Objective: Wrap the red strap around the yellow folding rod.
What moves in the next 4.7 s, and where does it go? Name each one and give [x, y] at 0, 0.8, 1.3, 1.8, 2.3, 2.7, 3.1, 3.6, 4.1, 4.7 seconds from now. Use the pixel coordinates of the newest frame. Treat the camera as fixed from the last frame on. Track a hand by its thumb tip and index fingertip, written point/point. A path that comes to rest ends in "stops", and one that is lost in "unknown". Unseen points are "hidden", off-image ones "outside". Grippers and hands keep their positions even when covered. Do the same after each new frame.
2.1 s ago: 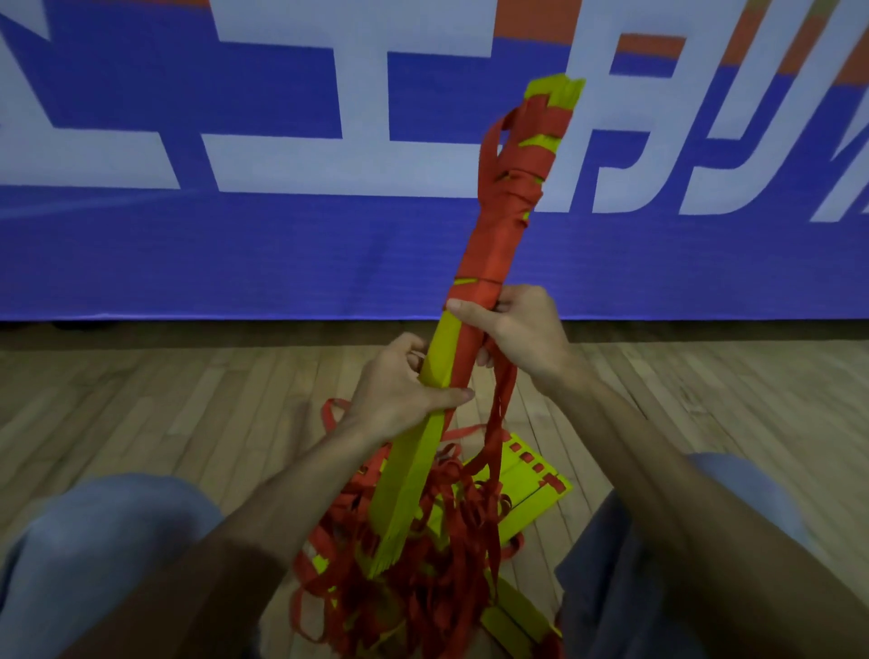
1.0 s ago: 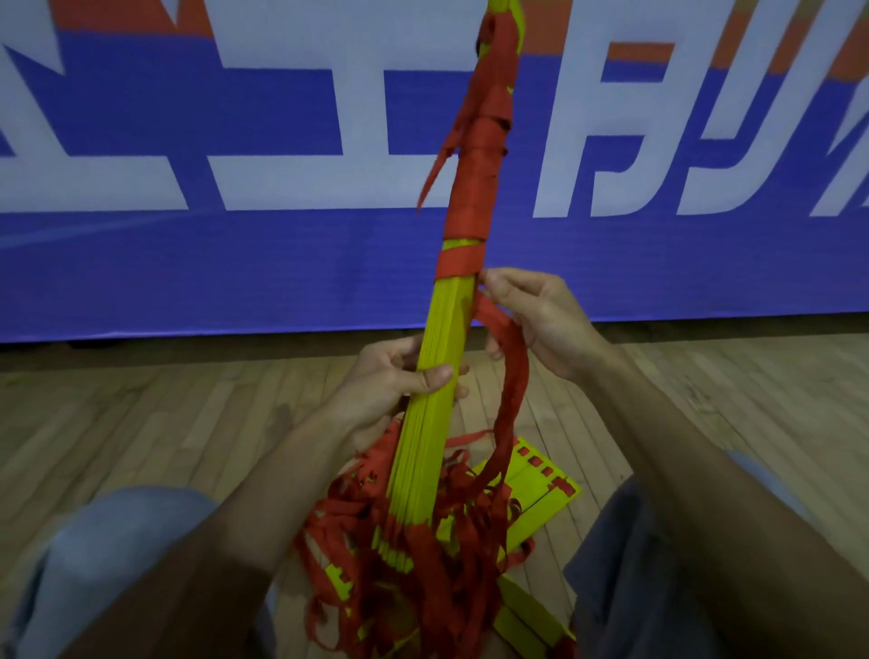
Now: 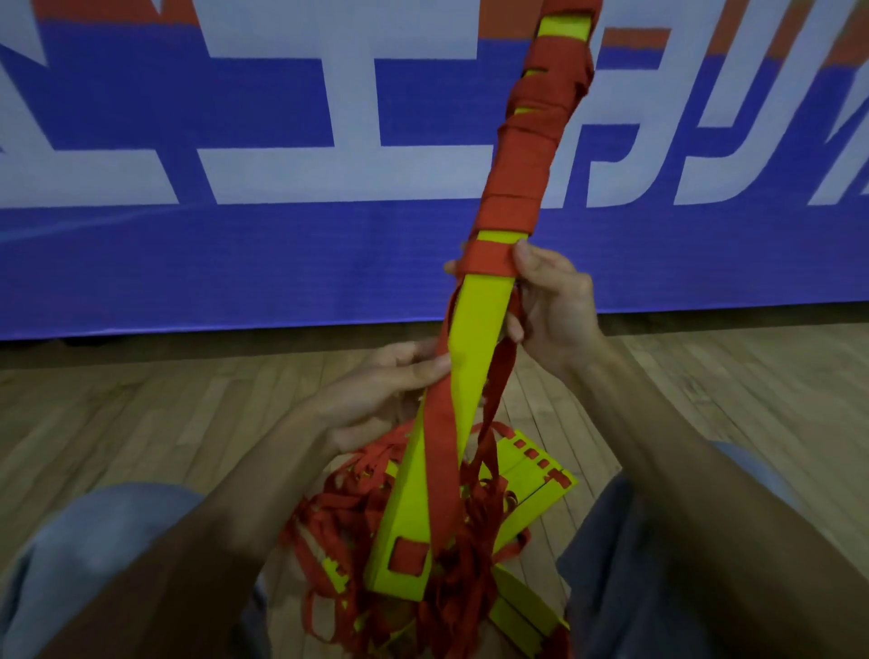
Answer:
yellow folding rod (stack of slats): [486, 279] [447, 266] [470, 269] [500, 276] [446, 287] [471, 273] [482, 265] [475, 261] [478, 261] [509, 257]
long red strap: [500, 367] [499, 374] [490, 370] [516, 338] [492, 372] [486, 371] [486, 367] [487, 369] [491, 386] [505, 370]
left hand: [464, 366]/[479, 359] [448, 385]/[439, 350] [459, 377]/[445, 349] [474, 375]/[489, 367] [439, 353]/[440, 326] [453, 366]/[453, 332] [450, 348]/[450, 326] [462, 390]/[466, 365] [447, 378]/[444, 354] [455, 358]/[473, 360]
right hand: [508, 243]/[467, 262] [447, 271]/[445, 301] [444, 288]/[449, 289] [518, 259]/[467, 257] [449, 277]/[447, 295] [453, 284]/[453, 304] [486, 256]/[455, 261] [480, 258]/[457, 280] [441, 294]/[447, 313] [510, 258]/[476, 275]

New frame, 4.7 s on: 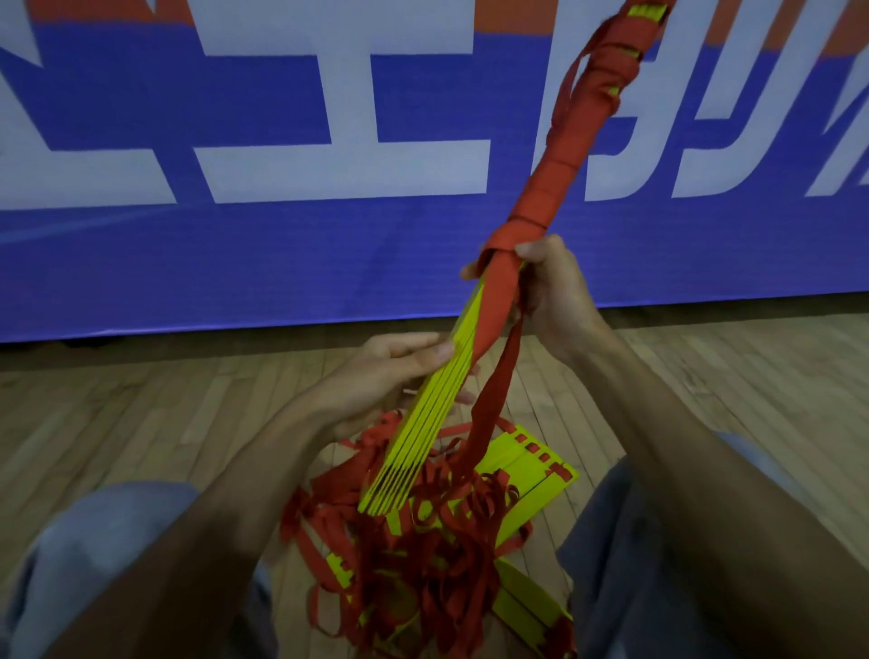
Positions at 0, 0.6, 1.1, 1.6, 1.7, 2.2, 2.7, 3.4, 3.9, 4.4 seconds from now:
yellow folding rod (stack of slats): [508, 251] [466, 245] [479, 262] [481, 271] [474, 273] [449, 247] [468, 254] [490, 239] [441, 231] [476, 254]
long red strap: [505, 364] [491, 368] [495, 370] [495, 364] [491, 365] [504, 359] [482, 381] [493, 348] [492, 359] [480, 377]
left hand: [456, 353]/[473, 354] [438, 373]/[438, 337] [446, 347]/[457, 338] [473, 401]/[485, 368] [473, 411]/[486, 382] [454, 378]/[450, 343] [457, 387]/[433, 365] [463, 382]/[490, 350] [442, 371]/[439, 326] [458, 374]/[435, 319]
right hand: [509, 252]/[476, 271] [475, 249]/[476, 287] [467, 263]/[467, 279] [498, 257]/[470, 285] [487, 261]/[447, 287] [548, 206]/[460, 265] [438, 293]/[452, 293] [497, 245]/[474, 253] [509, 222]/[449, 259] [437, 288]/[455, 294]

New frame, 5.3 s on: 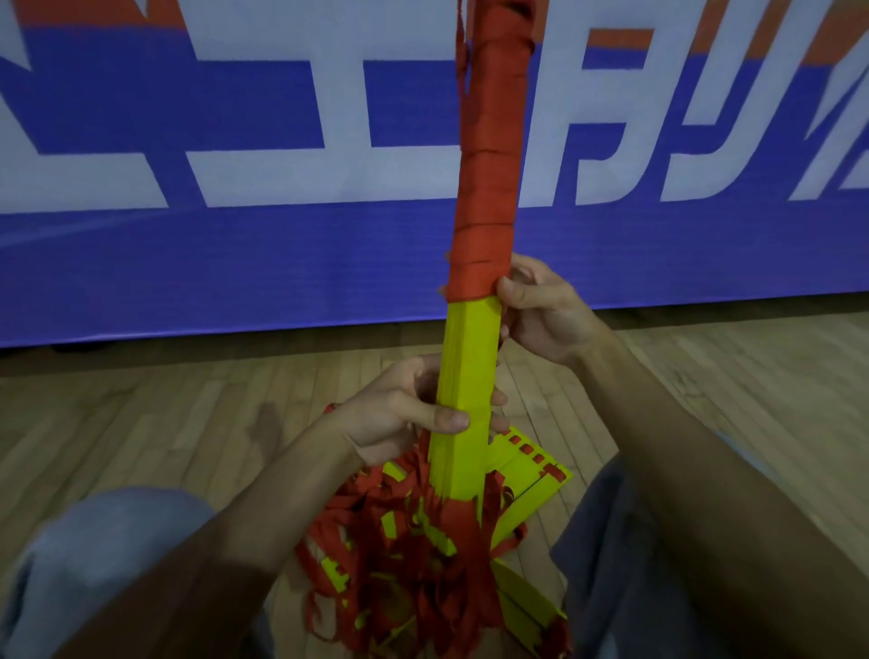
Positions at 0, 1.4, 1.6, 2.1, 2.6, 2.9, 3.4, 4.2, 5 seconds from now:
yellow folding rod (stack of slats): [482, 245] [480, 246] [473, 253] [433, 247] [463, 245] [422, 293] [385, 347] [351, 340] [369, 337]
long red strap: [478, 279] [476, 361] [473, 367] [484, 372] [497, 384] [477, 416] [405, 399] [379, 409] [388, 409]
left hand: [478, 428]/[500, 383] [467, 367]/[497, 355] [471, 396]/[496, 376] [452, 378]/[447, 338] [450, 344]/[447, 335] [369, 280]/[376, 271] [346, 282]/[381, 275] [363, 288]/[338, 299] [346, 281]/[392, 269]
right hand: [491, 276]/[449, 267] [477, 277]/[442, 276] [481, 283]/[432, 272] [452, 276]/[436, 288] [439, 290]/[450, 311] [417, 344]/[419, 350] [406, 401]/[370, 406] [358, 435]/[395, 425] [399, 417]/[398, 422]

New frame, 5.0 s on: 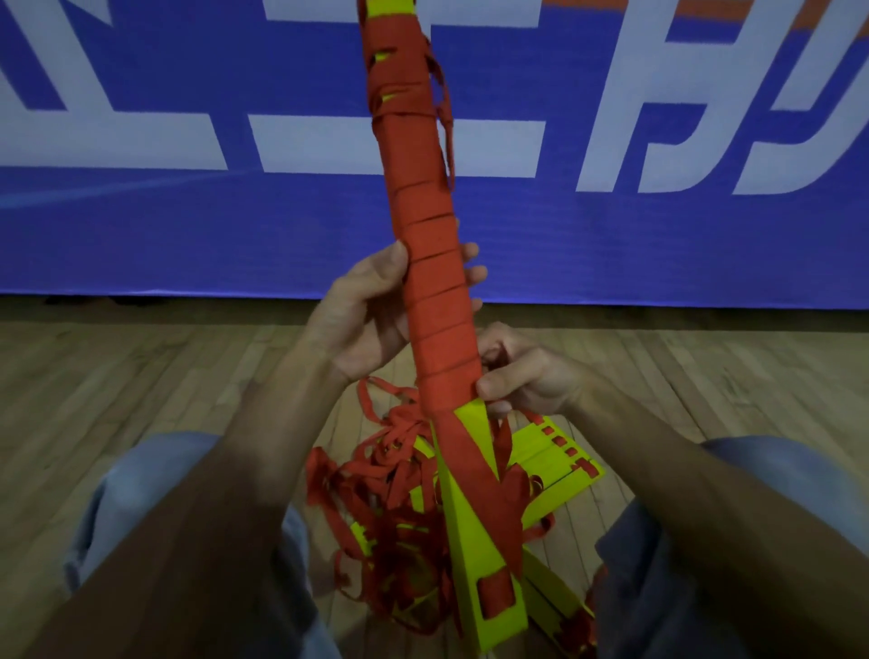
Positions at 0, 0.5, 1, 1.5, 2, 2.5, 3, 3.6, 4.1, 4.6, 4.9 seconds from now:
yellow folding rod (stack of slats): [439, 306] [397, 286] [424, 286] [444, 296] [413, 267] [399, 280] [438, 241] [428, 276] [408, 283] [438, 254] [430, 272]
long red strap: [452, 380] [486, 399] [450, 339] [461, 334] [492, 397] [419, 363] [517, 394] [496, 392] [427, 353] [522, 393] [458, 339]
left hand: [422, 246]/[463, 239] [403, 252]/[398, 248] [402, 244]/[384, 238] [414, 234]/[460, 236] [421, 259]/[426, 244] [423, 257]/[394, 253] [429, 235]/[439, 224] [423, 256]/[445, 252] [436, 272]/[401, 252] [420, 232]/[427, 221] [408, 236]/[454, 218]
right hand: [465, 389]/[461, 394] [437, 347]/[434, 371] [438, 356]/[445, 363] [485, 347]/[428, 357] [435, 368]/[445, 373] [401, 394]/[432, 385] [458, 366]/[454, 356] [448, 370]/[431, 382] [407, 390]/[425, 377] [458, 355]/[437, 344] [476, 358]/[440, 376]

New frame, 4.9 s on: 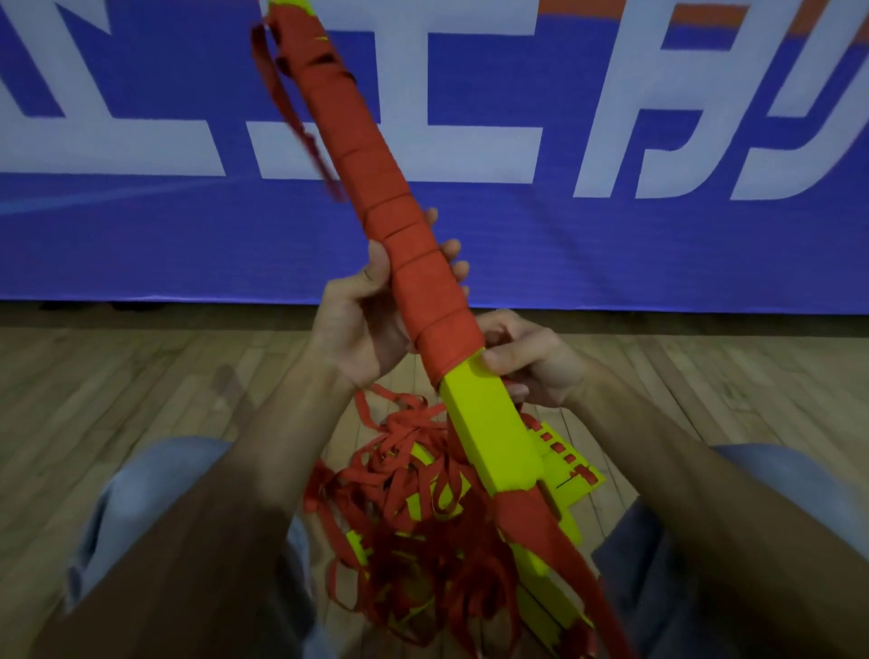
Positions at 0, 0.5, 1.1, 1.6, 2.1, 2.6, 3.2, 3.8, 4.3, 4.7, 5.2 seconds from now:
yellow folding rod (stack of slats): [424, 279] [414, 274] [387, 266] [426, 230] [422, 251] [406, 268] [429, 245] [408, 237] [351, 220] [390, 198] [386, 210]
long red strap: [452, 347] [514, 391] [419, 364] [479, 375] [483, 409] [425, 368] [458, 360] [508, 434] [419, 361] [518, 404] [440, 347]
left hand: [401, 242]/[448, 224] [422, 250]/[437, 256] [431, 265]/[400, 268] [410, 229]/[414, 221] [421, 250]/[452, 244] [428, 270]/[413, 254] [414, 229]/[458, 235] [421, 257]/[432, 256] [399, 256]/[389, 253] [390, 239]/[375, 208] [388, 227]/[427, 215]
right hand: [470, 365]/[434, 383] [440, 376]/[473, 386] [396, 401]/[436, 377] [455, 356]/[435, 338] [439, 388]/[452, 406] [420, 414]/[416, 396] [465, 399]/[449, 393] [449, 403]/[472, 401] [402, 404]/[435, 377] [452, 351]/[445, 340] [452, 358]/[426, 366]

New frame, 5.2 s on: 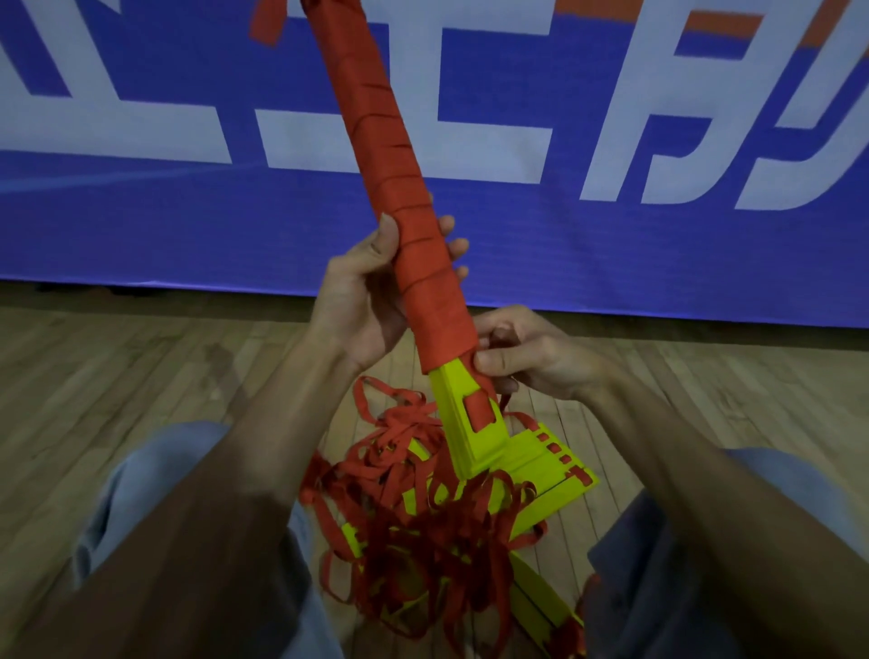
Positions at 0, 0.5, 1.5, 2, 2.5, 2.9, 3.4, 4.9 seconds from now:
yellow folding rod (stack of slats): [403, 204] [389, 202] [425, 200] [402, 198] [393, 226] [432, 216] [462, 221] [477, 260]
long red strap: [451, 342] [514, 406] [475, 348] [527, 405] [433, 368] [511, 440] [515, 443] [529, 410]
left hand: [406, 220]/[442, 211] [425, 240]/[422, 232] [432, 227]/[474, 220] [430, 248]/[429, 228] [434, 262]/[405, 247] [427, 239]/[427, 234] [462, 279]/[474, 274] [443, 286]/[453, 261]
right hand: [463, 354]/[436, 361] [461, 346]/[460, 358] [492, 390]/[463, 395] [464, 373]/[478, 375] [410, 408]/[456, 400] [467, 383]/[464, 374] [456, 434]/[453, 415] [528, 229]/[474, 294]

